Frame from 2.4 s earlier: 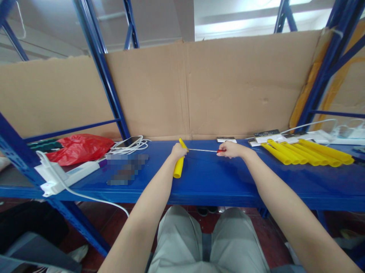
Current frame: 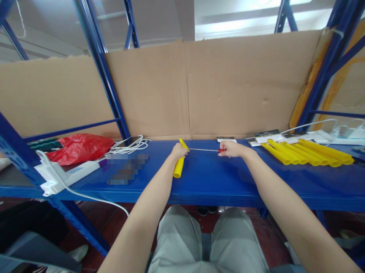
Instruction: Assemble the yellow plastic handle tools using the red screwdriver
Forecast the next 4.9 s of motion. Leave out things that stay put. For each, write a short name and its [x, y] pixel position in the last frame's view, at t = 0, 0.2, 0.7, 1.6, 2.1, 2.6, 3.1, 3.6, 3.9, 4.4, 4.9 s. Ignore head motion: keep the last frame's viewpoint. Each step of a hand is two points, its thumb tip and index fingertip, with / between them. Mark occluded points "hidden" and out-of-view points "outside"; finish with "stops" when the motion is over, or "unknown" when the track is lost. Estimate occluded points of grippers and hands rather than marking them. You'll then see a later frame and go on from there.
yellow plastic scraper handle: [181, 159] [181, 158] [181, 158] [181, 158] [182, 158] [182, 159] [184, 158] [196, 152] stops
red screwdriver: [220, 151] [220, 151] [220, 151] [220, 151] [221, 153] [224, 153] [227, 151] stops
left hand: [187, 151]/[188, 153] [187, 151]/[188, 153] [187, 152]/[187, 153] [187, 151]/[187, 153] [187, 152]/[188, 153] [188, 151]/[188, 153] [192, 151]/[193, 150] [200, 153]/[206, 144] [200, 156]/[206, 150] [200, 156]/[206, 151] [200, 155]/[210, 146]
right hand: [219, 155]/[221, 152] [218, 154]/[222, 154] [219, 153]/[222, 155] [218, 152]/[221, 155] [218, 154]/[222, 157] [223, 154]/[226, 158] [225, 152]/[226, 153] [224, 152]/[226, 150] [231, 146]/[230, 147] [231, 145]/[228, 145] [228, 146]/[228, 145]

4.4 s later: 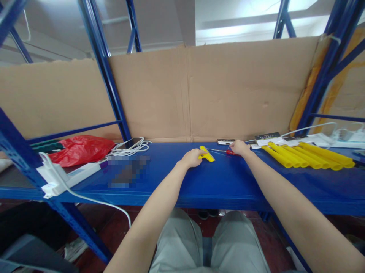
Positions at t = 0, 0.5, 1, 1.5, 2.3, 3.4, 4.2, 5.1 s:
left hand: [201, 159]/[207, 153] [201, 157]/[211, 148] [203, 157]/[213, 151] [206, 161]/[216, 155] [204, 157]/[213, 149] [200, 154]/[206, 144] [202, 154]/[208, 145] [202, 154]/[209, 145]
right hand: [232, 148]/[228, 148] [229, 149]/[228, 148] [227, 147]/[229, 148] [228, 151]/[229, 148] [229, 146]/[227, 148] [209, 150]/[209, 152] [210, 151]/[210, 151] [235, 144]/[232, 141]

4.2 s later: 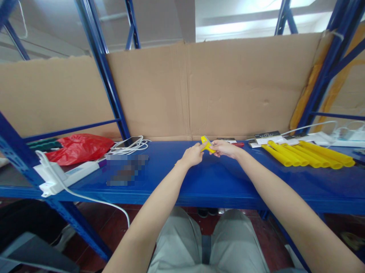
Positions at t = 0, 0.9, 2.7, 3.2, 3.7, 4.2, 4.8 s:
red screwdriver: [232, 145] [232, 145] hidden [238, 150] [245, 149] stops
left hand: [201, 153]/[207, 144] [201, 153]/[209, 144] [202, 154]/[210, 147] [202, 154]/[210, 147] [202, 154]/[210, 148] [203, 155]/[211, 149] [205, 156]/[213, 149]
right hand: [209, 150]/[210, 149] [234, 143]/[231, 139] unknown

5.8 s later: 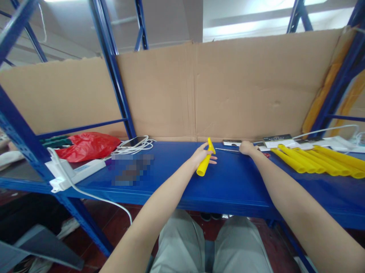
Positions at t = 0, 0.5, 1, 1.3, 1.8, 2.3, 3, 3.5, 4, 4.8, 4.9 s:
yellow plastic scraper handle: [206, 159] [206, 159] [206, 159] [206, 159] [206, 159] [206, 160] [206, 159] [200, 156] stops
red screwdriver: [255, 153] [255, 153] [255, 153] [255, 153] [255, 153] [255, 153] [255, 153] [248, 153] [245, 149] [240, 142] [240, 141]
left hand: [212, 153]/[208, 142] [212, 154]/[214, 147] [213, 154]/[217, 148] [214, 154]/[217, 148] [213, 153]/[217, 148] [212, 155]/[215, 148] [213, 153]/[215, 145] [205, 148]/[202, 141] [204, 152]/[201, 143] stops
right hand: [240, 148]/[238, 148] [214, 144]/[215, 146] [213, 147]/[215, 147] [212, 146]/[215, 147] [214, 147]/[215, 147] [214, 148]/[214, 146] [214, 145]/[213, 142] [234, 146]/[235, 144] unknown

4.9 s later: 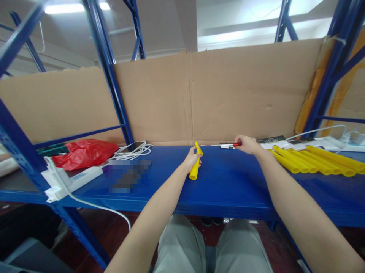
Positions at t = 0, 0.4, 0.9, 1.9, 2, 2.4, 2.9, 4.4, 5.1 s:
red screwdriver: [236, 144] [235, 144] [234, 145] [233, 148] [233, 148] [232, 148] [230, 150] stops
right hand: [236, 146]/[235, 144] [235, 145]/[234, 144] [235, 145]/[234, 144] [234, 150]/[233, 149] [233, 151]/[233, 151] [232, 152]/[232, 149] [227, 152]/[234, 156] [226, 153]/[230, 153] [227, 152]/[229, 153]

